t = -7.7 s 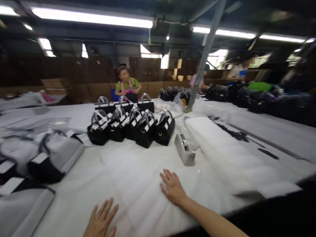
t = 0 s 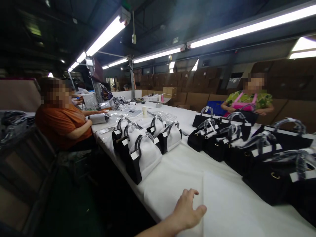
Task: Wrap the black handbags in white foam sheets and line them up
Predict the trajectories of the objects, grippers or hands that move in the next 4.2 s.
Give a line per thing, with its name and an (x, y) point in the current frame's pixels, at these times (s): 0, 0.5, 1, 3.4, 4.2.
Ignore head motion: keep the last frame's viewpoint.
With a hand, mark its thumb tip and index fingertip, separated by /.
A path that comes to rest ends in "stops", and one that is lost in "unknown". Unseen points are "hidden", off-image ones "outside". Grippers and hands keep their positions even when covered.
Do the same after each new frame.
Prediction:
white foam sheet: (230, 209) (230, 209) (236, 217) (288, 225) (288, 225)
black handbag with wrapped handles: (302, 194) (302, 194) (302, 194) outside outside

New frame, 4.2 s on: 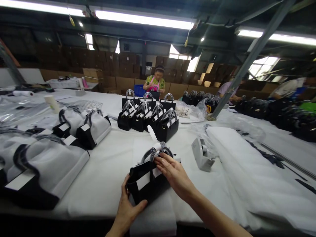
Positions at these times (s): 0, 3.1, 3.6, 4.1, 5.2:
black handbag with wrapped handles: (151, 180) (152, 182) (151, 184) (152, 186) (153, 192)
right hand: (163, 157)/(160, 152) (173, 178)/(175, 177) (178, 179)/(175, 180) (179, 185)/(175, 180) (177, 185)/(178, 187)

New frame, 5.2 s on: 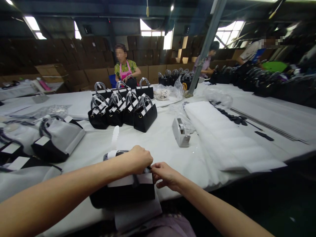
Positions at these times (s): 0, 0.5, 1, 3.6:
right hand: (150, 172)/(151, 173) (150, 173)/(148, 167) (153, 171)/(151, 163) (148, 186)/(148, 169)

